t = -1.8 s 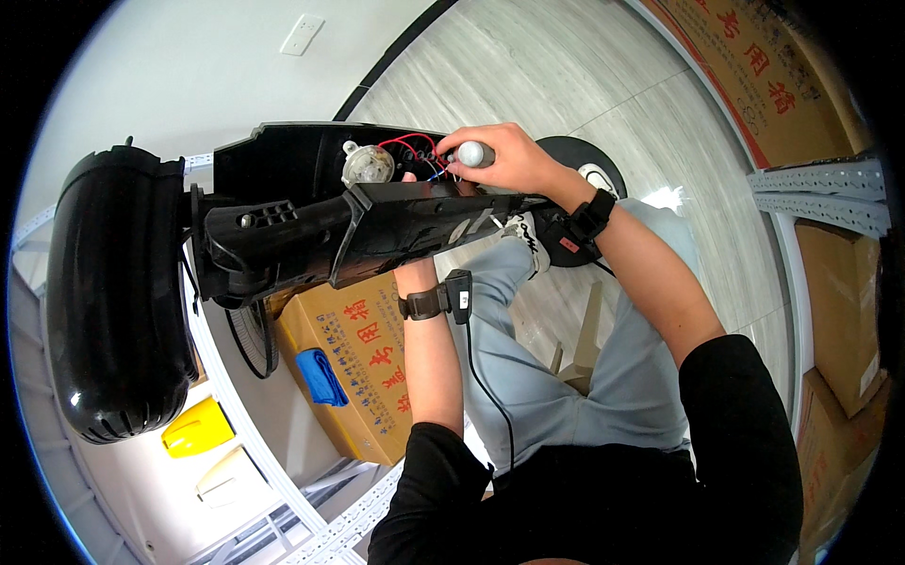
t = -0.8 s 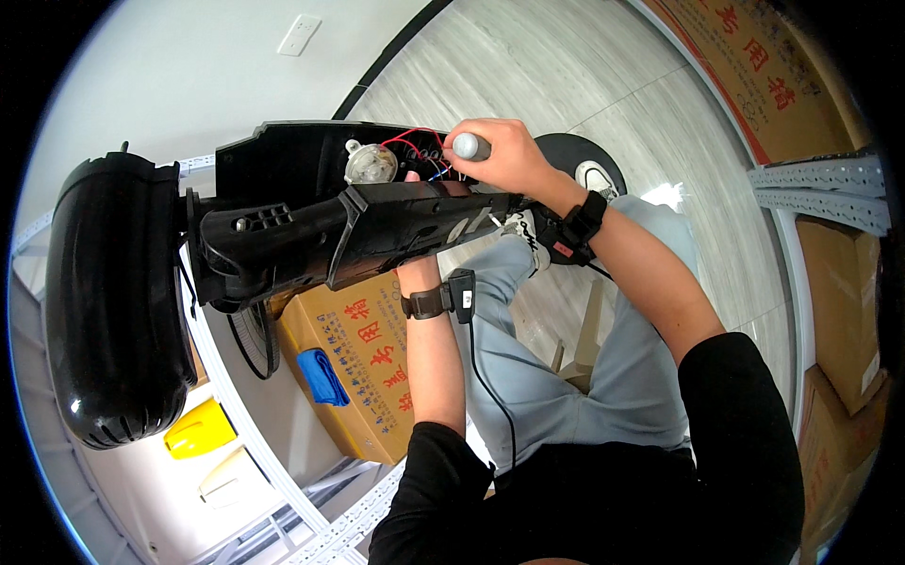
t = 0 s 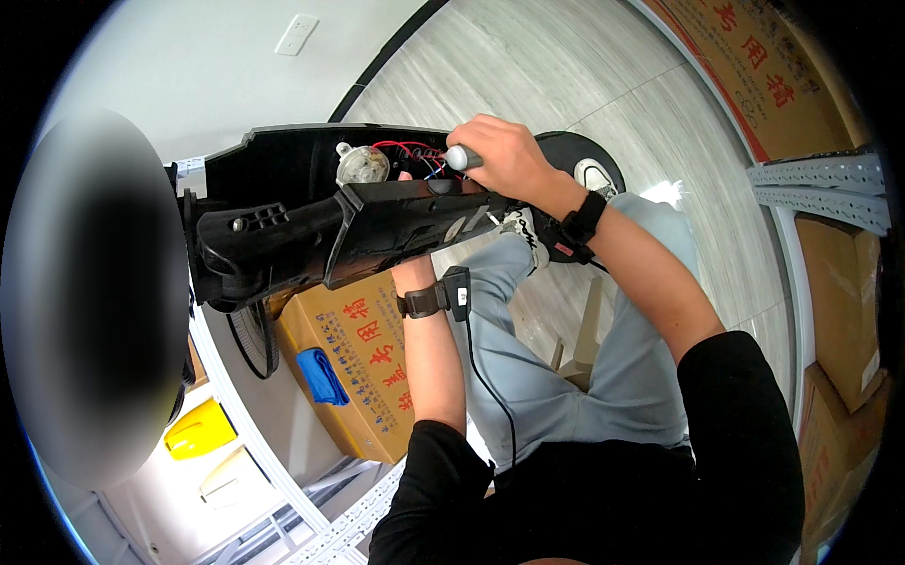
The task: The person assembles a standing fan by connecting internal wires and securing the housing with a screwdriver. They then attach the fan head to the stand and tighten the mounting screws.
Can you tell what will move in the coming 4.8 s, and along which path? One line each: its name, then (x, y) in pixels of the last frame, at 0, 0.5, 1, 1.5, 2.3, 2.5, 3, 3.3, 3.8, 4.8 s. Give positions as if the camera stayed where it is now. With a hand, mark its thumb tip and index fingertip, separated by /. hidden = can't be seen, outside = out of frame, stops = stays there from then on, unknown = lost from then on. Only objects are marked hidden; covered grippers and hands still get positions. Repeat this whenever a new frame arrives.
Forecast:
black standing fan: (348, 234) (348, 237) (344, 233) (337, 236) (359, 223) stops
black fan control panel cover: hidden hidden hidden (337, 174) (369, 165) (368, 165) (371, 160) (373, 163) (383, 168) (383, 169)
gray-handled screwdriver: (464, 158) (496, 141) (487, 149) (496, 136) (523, 178) (532, 180) (538, 184) (538, 185) (541, 190) (540, 192)
right hand: (460, 154)/(456, 145) (486, 161)/(487, 151) (480, 172)/(481, 152) (482, 158)/(488, 151) (468, 160)/(490, 183) (468, 161)/(492, 182) (471, 161)/(495, 180) (474, 160)/(493, 179) (474, 165)/(489, 181) (477, 165)/(489, 186)

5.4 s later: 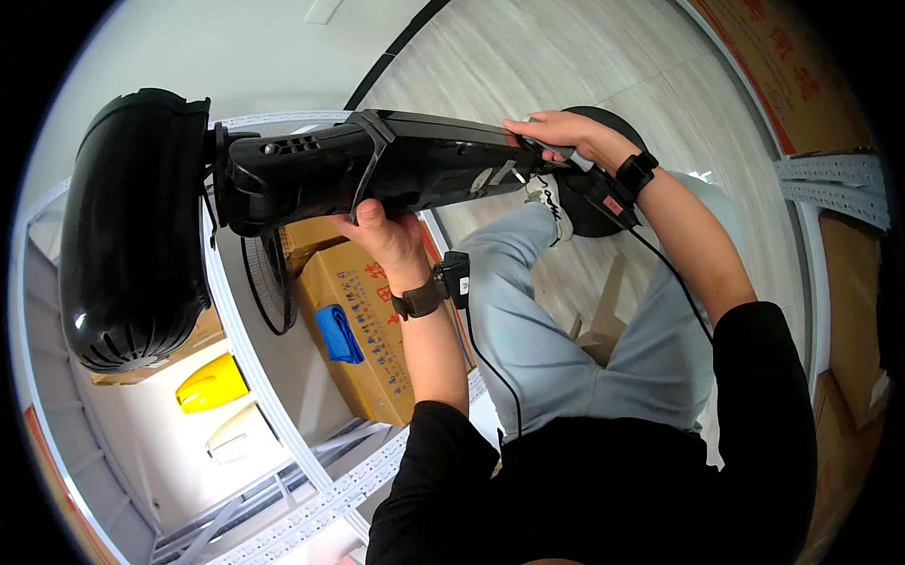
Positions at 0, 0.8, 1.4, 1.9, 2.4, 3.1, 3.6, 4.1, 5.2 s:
black standing fan: (375, 165) (372, 171) (380, 171) (396, 142) (435, 91) (371, 160) (359, 191) (349, 210) (389, 227)
gray-handled screwdriver: (568, 154) (571, 156) (577, 157) (582, 154) (588, 150) (552, 143) (555, 141) (575, 164) (622, 160)
left hand: (369, 208)/(325, 163) (522, 190)/(508, 164) (524, 188)/(513, 172) (526, 176)/(510, 155) (541, 169)/(514, 139) (501, 176)/(462, 143) (482, 172)/(452, 141) (484, 165)/(452, 132) (370, 384)/(370, 394)
right hand: (503, 122)/(520, 146) (502, 125)/(525, 145) (505, 127)/(529, 146) (518, 117)/(525, 132) (560, 101)/(555, 120) (518, 98)/(520, 95) (504, 98)/(514, 100) (547, 100)/(536, 104) (635, 95)/(627, 121)

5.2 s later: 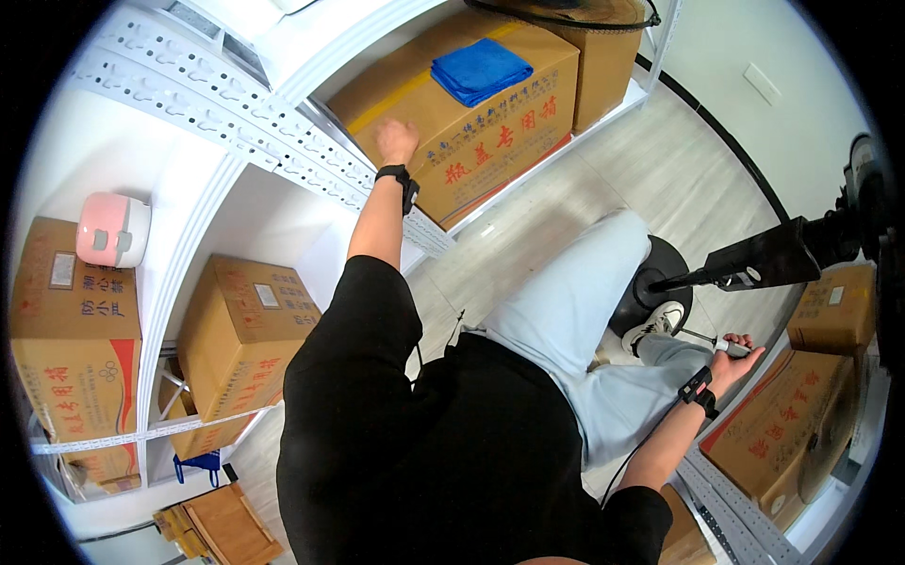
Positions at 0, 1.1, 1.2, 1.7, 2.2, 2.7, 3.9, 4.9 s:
left hand: (420, 121)/(399, 123) (412, 127)/(407, 126) (412, 127)/(408, 125) (393, 119)/(394, 122) (379, 116)/(385, 121) (409, 122)/(400, 124) (389, 118)/(390, 127) (418, 115)/(412, 120)

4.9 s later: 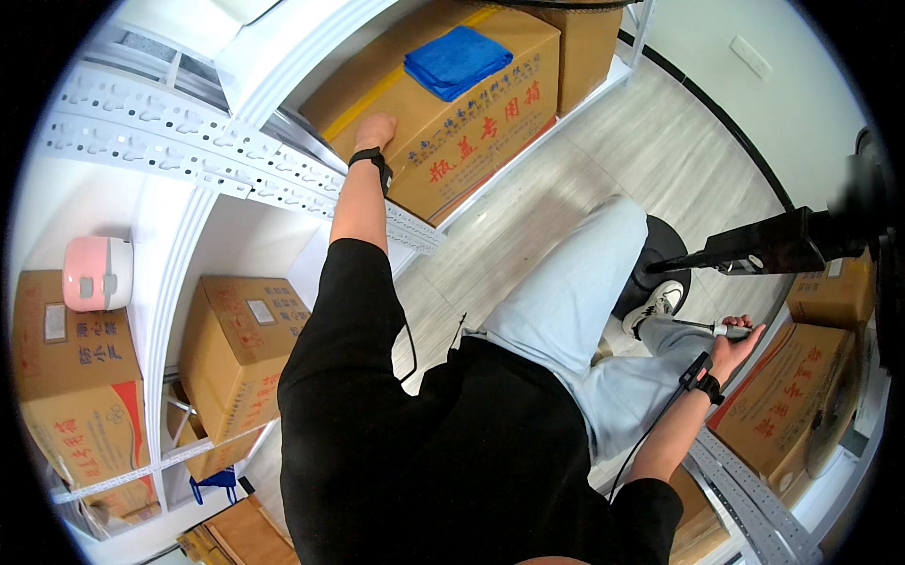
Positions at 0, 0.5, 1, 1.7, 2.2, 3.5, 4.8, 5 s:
gray-handled screwdriver: (724, 331) (724, 329) (715, 328) (723, 325) (721, 317) (718, 303) (684, 309) (681, 306)
bunch of small screws: hidden (494, 103) (679, 217) (682, 251) (675, 245) hidden hidden hidden
left hand: (390, 120)/(384, 125) (495, 99)/(488, 111) (682, 210)/(675, 218) (690, 245)/(693, 251) (682, 241)/(688, 241) (685, 240)/(687, 243) (691, 246)/(687, 249) (692, 246)/(687, 249)
right hand: (763, 326)/(749, 326) (760, 326)/(745, 321) (755, 331)/(741, 323) (757, 334)/(738, 316) (752, 344)/(735, 322) (743, 327)/(731, 312) (689, 329)/(686, 321) (682, 323)/(681, 317)

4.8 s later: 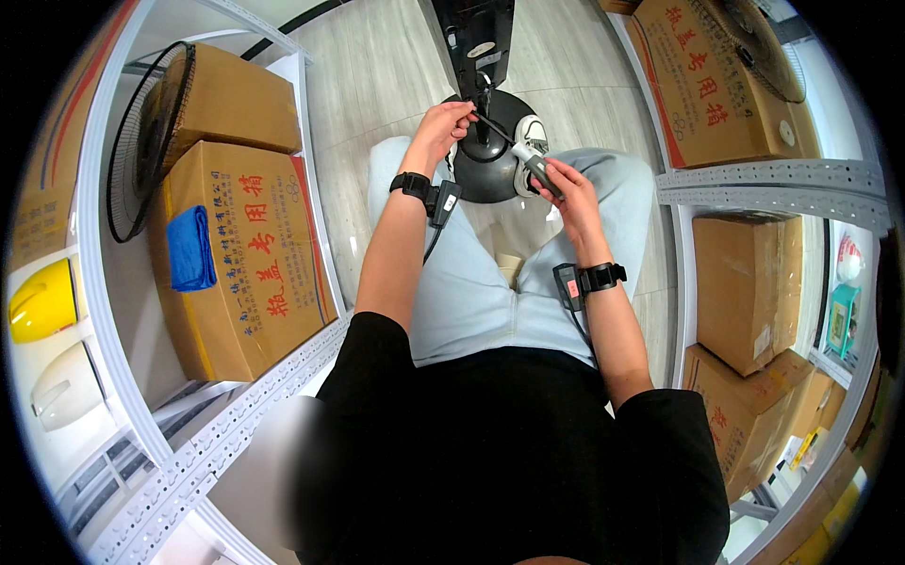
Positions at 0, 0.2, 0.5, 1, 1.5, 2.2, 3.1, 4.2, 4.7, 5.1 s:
black standing fan: (472, 25) (472, 25) (472, 25) (472, 25) (477, 15) outside outside stops
gray-handled screwdriver: (527, 157) (523, 158) (517, 157) (506, 154) stops
left hand: (471, 104)/(472, 110) (473, 103)/(473, 110) (479, 101)/(478, 106) (468, 104)/(478, 106) (463, 110)/(457, 77) stops
right hand: (550, 167)/(543, 162) (538, 171)/(536, 163) (526, 174)/(527, 165) (518, 167)/(515, 161) (517, 163)/(510, 162) (515, 161)/(511, 161) (517, 160)/(508, 164) (518, 159)/(510, 164) (512, 163)/(507, 168) (512, 163)/(515, 164)

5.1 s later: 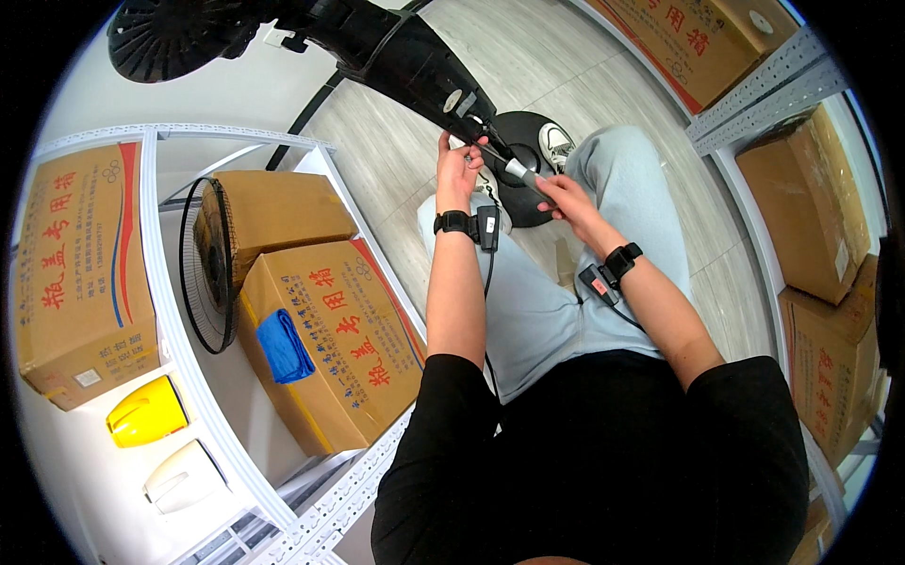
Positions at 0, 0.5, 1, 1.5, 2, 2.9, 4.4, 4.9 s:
left hand: (470, 148)/(450, 127) (469, 148)/(450, 127) (470, 147)/(449, 127) (469, 148)/(450, 126) (472, 150)/(451, 128) (472, 148)/(451, 128) (472, 153)/(455, 133) (456, 158)/(459, 150)
right hand: (535, 184)/(541, 182) (533, 182)/(531, 192) (535, 179)/(531, 188) (533, 188)/(539, 175) (531, 199)/(539, 177) (535, 178)/(536, 180) (543, 191)/(545, 188) (557, 189)/(554, 190)

